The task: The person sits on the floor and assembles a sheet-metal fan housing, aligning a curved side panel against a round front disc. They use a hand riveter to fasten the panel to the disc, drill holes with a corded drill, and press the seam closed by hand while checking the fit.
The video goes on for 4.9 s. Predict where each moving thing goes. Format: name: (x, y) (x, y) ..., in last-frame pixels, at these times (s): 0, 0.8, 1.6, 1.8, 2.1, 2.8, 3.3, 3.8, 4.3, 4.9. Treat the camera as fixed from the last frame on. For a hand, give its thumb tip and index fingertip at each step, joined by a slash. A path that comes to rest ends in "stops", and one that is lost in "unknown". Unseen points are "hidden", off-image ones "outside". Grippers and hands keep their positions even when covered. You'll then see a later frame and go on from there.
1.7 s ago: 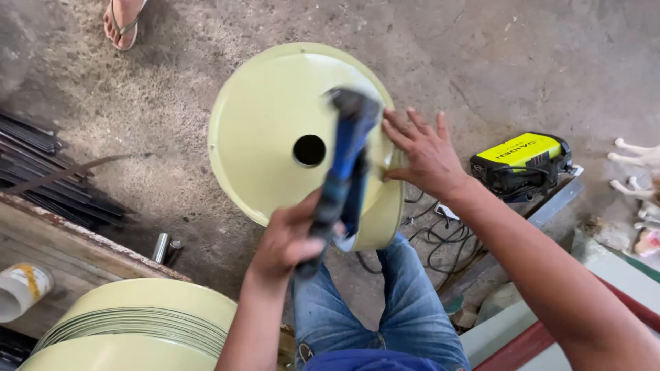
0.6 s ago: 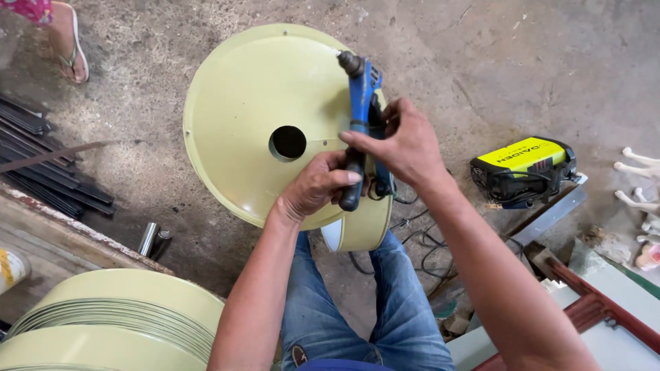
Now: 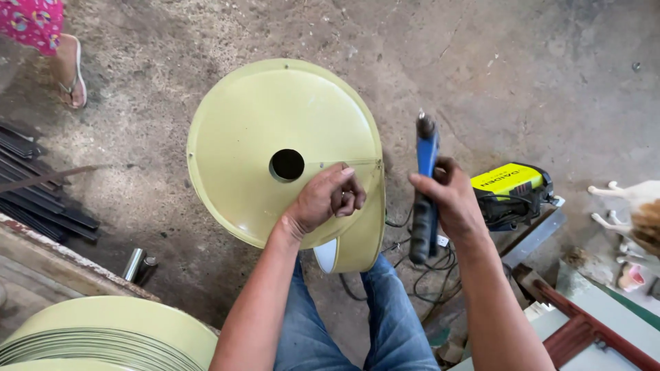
blue hand riveter: (425, 175) (428, 197) (409, 186) (408, 185) (410, 180) (416, 196) (420, 215) (416, 211) (416, 207) (433, 208)
pale green round sheet-metal housing: (287, 157) (289, 160) (291, 156) (291, 157) (293, 153) (300, 159) (294, 156) (296, 155) (297, 156) (301, 155)
left hand: (350, 169)/(357, 189) (355, 173)/(369, 171) (340, 239)/(340, 251) (336, 233)/(334, 232) (338, 226)/(333, 215) (349, 237)/(343, 220) (342, 229)/(337, 214) (344, 226)/(338, 212) stops
right hand: (412, 175)/(418, 167) (410, 216)/(448, 179) (411, 200)/(426, 190) (410, 200)/(427, 190) (411, 201)/(431, 191) (417, 214)/(438, 212) (417, 231)/(425, 223) (399, 226)/(398, 213) (392, 221)/(395, 221) (428, 232)/(429, 220)

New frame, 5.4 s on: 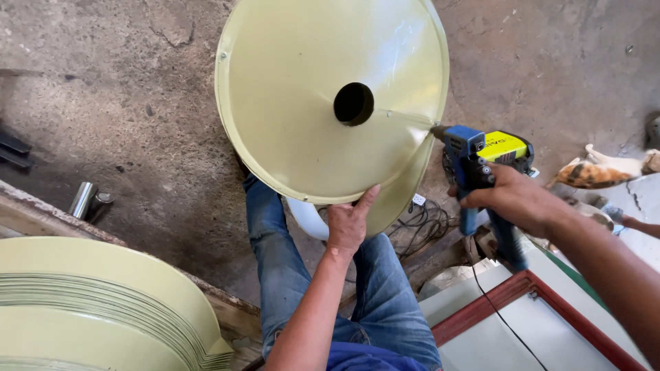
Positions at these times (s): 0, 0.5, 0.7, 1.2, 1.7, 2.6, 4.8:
blue hand riveter: (474, 177) (458, 178) (467, 180) (470, 187) (467, 174) (488, 198) hidden
pale green round sheet-metal housing: (339, 100) (333, 99) (332, 96) (339, 98) (347, 98) (334, 94) (313, 91)
left hand: (376, 190)/(371, 178) (375, 188)/(368, 175) (372, 187)/(367, 174) (376, 188)/(370, 174) (374, 189)/(367, 173) (373, 191)/(362, 181) (365, 195)/(341, 181)
right hand: (467, 204)/(454, 188) (445, 188)/(448, 180) (464, 203)/(456, 185) (458, 231)/(446, 210) (443, 198)/(449, 204) (478, 220)/(484, 225) (537, 50)/(554, 38)

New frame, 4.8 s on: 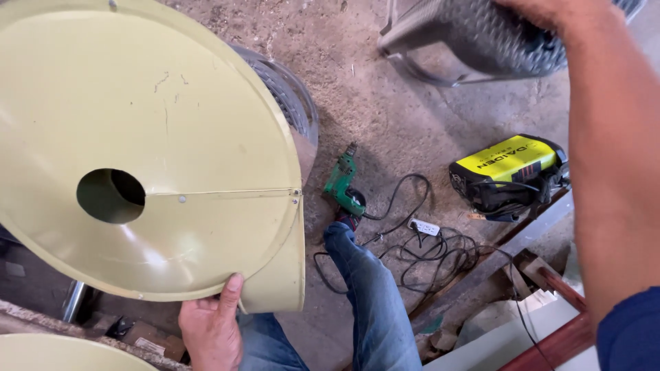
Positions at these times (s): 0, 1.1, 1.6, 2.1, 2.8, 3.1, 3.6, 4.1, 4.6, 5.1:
blue hand riveter: hidden (439, 54) (439, 54) (439, 54) (439, 54) (439, 54) (439, 54) (401, 70) (395, 108) (395, 108)
pale green round sheet-metal housing: (129, 165) (110, 146) hidden hidden (116, 141) (129, 143) (154, 137) (153, 139) (156, 152) (166, 146)
green corded drill: (342, 183) (342, 183) (327, 157) (423, 251) (584, 45) (501, 101) (508, 84) (487, 98) stops
gray woven plastic stool: (490, 36) (481, 59) (481, 59) (481, 59) (481, 59) (481, 59) (481, 59) (457, 51) (443, 85) (443, 85)
left hand: (236, 280)/(213, 260) (236, 303)/(214, 283) unknown
right hand: (497, 19)/outside (344, 184)/(358, 176) (309, 170)/(335, 173) (389, 250)/(414, 239) (544, 31)/(555, 30) (477, 89)/(506, 92) (488, 88)/(531, 87) (389, 108)/(422, 76) (318, 211)/(322, 202) (305, 235)/(311, 221)

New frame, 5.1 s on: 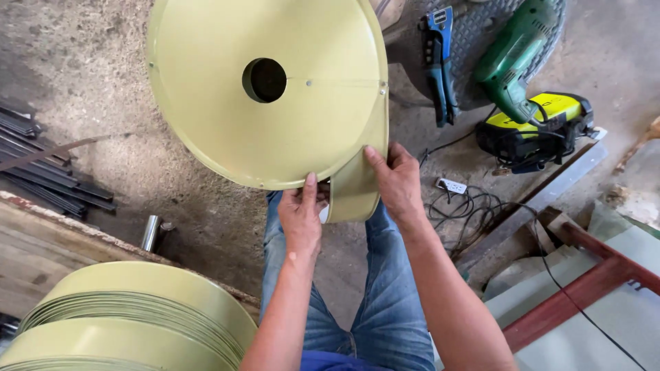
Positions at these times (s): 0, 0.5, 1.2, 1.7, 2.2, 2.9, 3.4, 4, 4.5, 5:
pale green round sheet-metal housing: (268, 80) (255, 83) (254, 85) (255, 83) (251, 88) (247, 92) (251, 95) (252, 95) (250, 96) (234, 108)
right hand: (367, 152)/(369, 146) (393, 146)/(388, 105) (385, 136)/(387, 99) (388, 151)/(375, 119) (375, 175)/(359, 144) (356, 198)/(340, 166) (355, 183)/(375, 161) (338, 178)/(357, 164) stops

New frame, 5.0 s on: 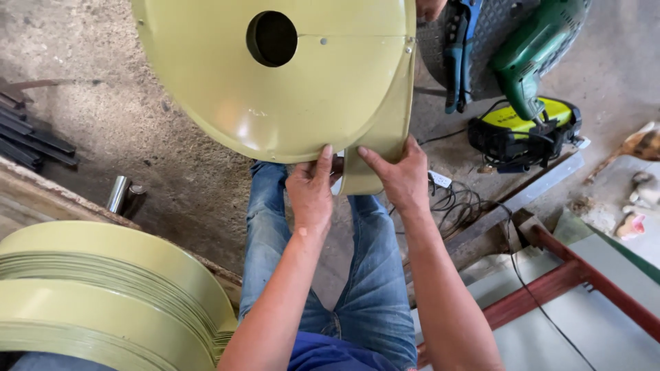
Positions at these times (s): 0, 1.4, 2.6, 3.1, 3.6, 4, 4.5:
pale green round sheet-metal housing: (274, 49) (282, 41) (282, 41) (282, 41) (314, 13) (322, 3) (323, 4)
curved pale green metal strip: hidden hidden (341, 185) (395, 170) (400, 161) (397, 159) (383, 151)
left hand: (325, 151)/(331, 151) (143, 306)/(103, 326) (243, 315)/(241, 303) (305, 172)/(293, 161) (319, 103)/(314, 103) stops
right hand: (362, 150)/(380, 136) (333, 177)/(346, 163) (349, 214)/(342, 192) (409, 186)/(401, 172) (405, 181)/(393, 171) (395, 173)/(395, 159) (388, 141)/(395, 130)

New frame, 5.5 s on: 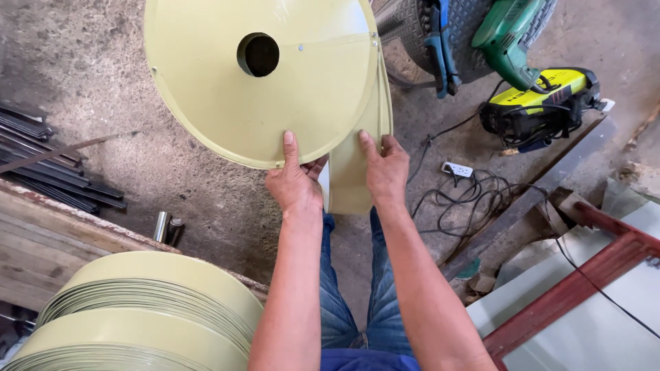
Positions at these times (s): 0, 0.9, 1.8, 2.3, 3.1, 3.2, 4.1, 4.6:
curved pale green metal strip: (356, 160) (349, 157) (346, 153) (342, 151) (338, 147) (338, 148) (344, 145) (344, 145)
left hand: (288, 134)/(288, 133) (302, 140)/(296, 134) (299, 137)/(299, 133) (297, 133)/(297, 130) stops
right hand: (362, 134)/(365, 138) (356, 131)/(364, 144) (378, 127)/(363, 85) (369, 141)/(353, 103) (348, 163)/(329, 126) (345, 166)/(325, 129) (362, 144)/(366, 144) (364, 141)/(366, 144)

